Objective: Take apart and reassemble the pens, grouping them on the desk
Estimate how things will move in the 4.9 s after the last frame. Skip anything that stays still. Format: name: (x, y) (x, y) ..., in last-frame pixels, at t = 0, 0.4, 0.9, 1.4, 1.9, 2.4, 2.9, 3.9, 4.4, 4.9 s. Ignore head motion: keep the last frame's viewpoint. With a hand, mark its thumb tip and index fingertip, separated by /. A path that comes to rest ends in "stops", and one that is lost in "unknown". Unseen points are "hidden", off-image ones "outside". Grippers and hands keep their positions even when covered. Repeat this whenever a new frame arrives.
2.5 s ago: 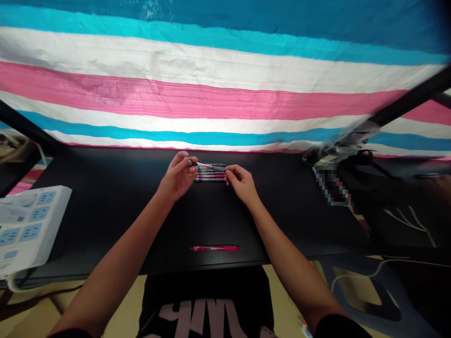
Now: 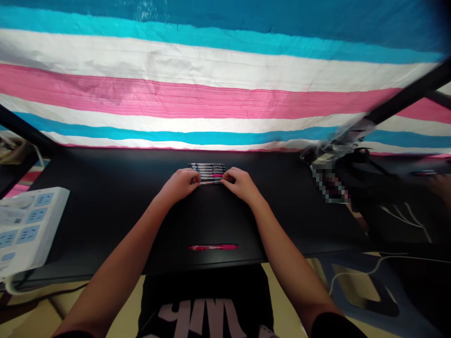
red pen: (214, 247) (214, 247) (214, 247) (213, 248) (220, 227) (213, 177) (210, 178) (213, 178) (221, 173) (219, 174)
left hand: (197, 184)/(199, 185) (198, 182)/(197, 183) (200, 182)/(199, 184) (232, 249)/(231, 233) (227, 233)/(221, 225) (214, 185)/(215, 185) (210, 182)/(210, 186) stops
right hand: (222, 181)/(223, 183) (219, 184)/(221, 185) (220, 184)/(222, 185) (224, 171)/(227, 180) (225, 169)/(227, 179) (217, 175)/(223, 190) (216, 179)/(216, 177) (217, 177)/(220, 175) (234, 162)/(237, 165) (225, 170)/(225, 171)

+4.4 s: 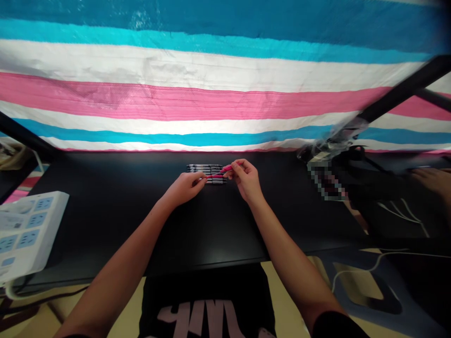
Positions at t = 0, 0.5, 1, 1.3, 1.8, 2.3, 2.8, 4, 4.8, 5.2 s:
right hand: (231, 162)/(234, 166) (222, 171)/(222, 172) (224, 170)/(228, 173) (222, 169)/(224, 170) (219, 172)/(222, 174) (219, 172)/(222, 173) (222, 171)/(222, 170) (221, 171)/(219, 167) (222, 171)/(222, 170) (222, 172)/(222, 170)

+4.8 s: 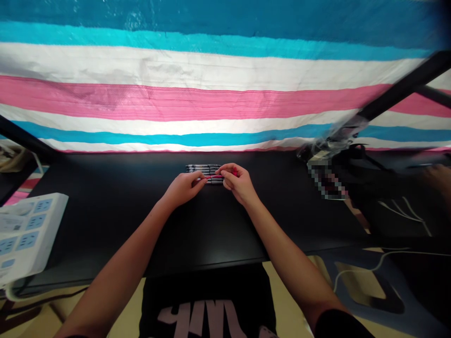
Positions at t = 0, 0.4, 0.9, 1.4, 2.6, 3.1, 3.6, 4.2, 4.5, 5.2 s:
red pen: (217, 174) (217, 174) (217, 174) (221, 175) (216, 172) (210, 178) (216, 173) (208, 175) (209, 175) (212, 168)
left hand: (206, 181)/(202, 185) (206, 181)/(202, 185) (205, 179)/(201, 186) (205, 180)/(201, 184) (205, 178)/(201, 184) (208, 181)/(200, 188) (202, 174)/(201, 178) (200, 172)/(200, 169) (200, 172)/(200, 174) (194, 169)/(195, 164)
right hand: (220, 171)/(221, 170) (221, 172)/(221, 170) (219, 172)/(218, 171) (227, 163)/(220, 167) (229, 164)/(220, 168) (216, 174)/(212, 174) (224, 168)/(220, 168) (212, 181)/(212, 175) (215, 175)/(213, 173) (223, 166)/(223, 171)

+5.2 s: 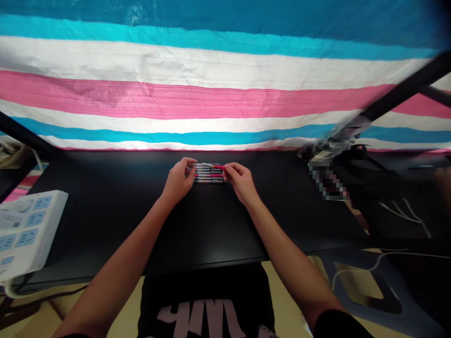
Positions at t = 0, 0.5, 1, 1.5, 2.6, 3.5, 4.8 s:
red pen: (213, 167) (213, 167) (214, 166) (213, 169) (209, 174) (208, 175) (205, 175)
left hand: (194, 167)/(196, 163) (199, 170)/(202, 165) (200, 170)/(203, 166) (199, 171)/(203, 166) (204, 177)/(207, 175) stops
right hand: (224, 165)/(223, 170) (222, 168)/(223, 168) (224, 165)/(225, 172) (223, 165)/(225, 176) (216, 173)/(217, 171) (217, 171)/(218, 171) (213, 177)/(216, 173)

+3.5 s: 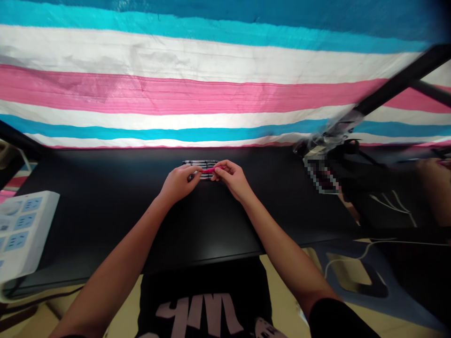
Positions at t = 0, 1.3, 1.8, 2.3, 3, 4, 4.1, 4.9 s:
red pen: (204, 172) (202, 173) (202, 171) (201, 172) (202, 173) (197, 167) (197, 168) (194, 170)
left hand: (200, 174)/(203, 173) (203, 176)/(204, 175) (199, 174)/(201, 171) (199, 175)/(201, 172) (199, 176)/(201, 175) (184, 156)/(178, 156) stops
right hand: (214, 168)/(215, 168) (210, 174)/(212, 170) (215, 170)/(215, 170) (213, 170)/(215, 175) (211, 172)/(216, 177) (208, 174)/(212, 182) (207, 176)/(211, 182) (205, 180)/(208, 186)

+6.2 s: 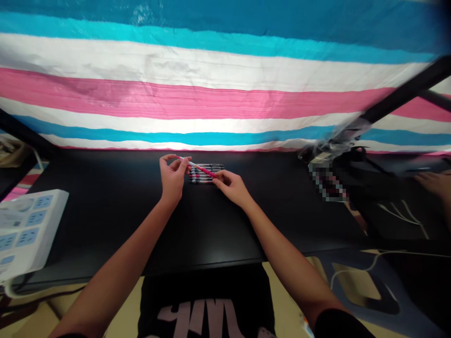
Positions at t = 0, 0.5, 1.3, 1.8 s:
right hand: (212, 180)/(213, 179) (213, 179)/(213, 179) (214, 179)/(214, 179) (219, 173)/(219, 176)

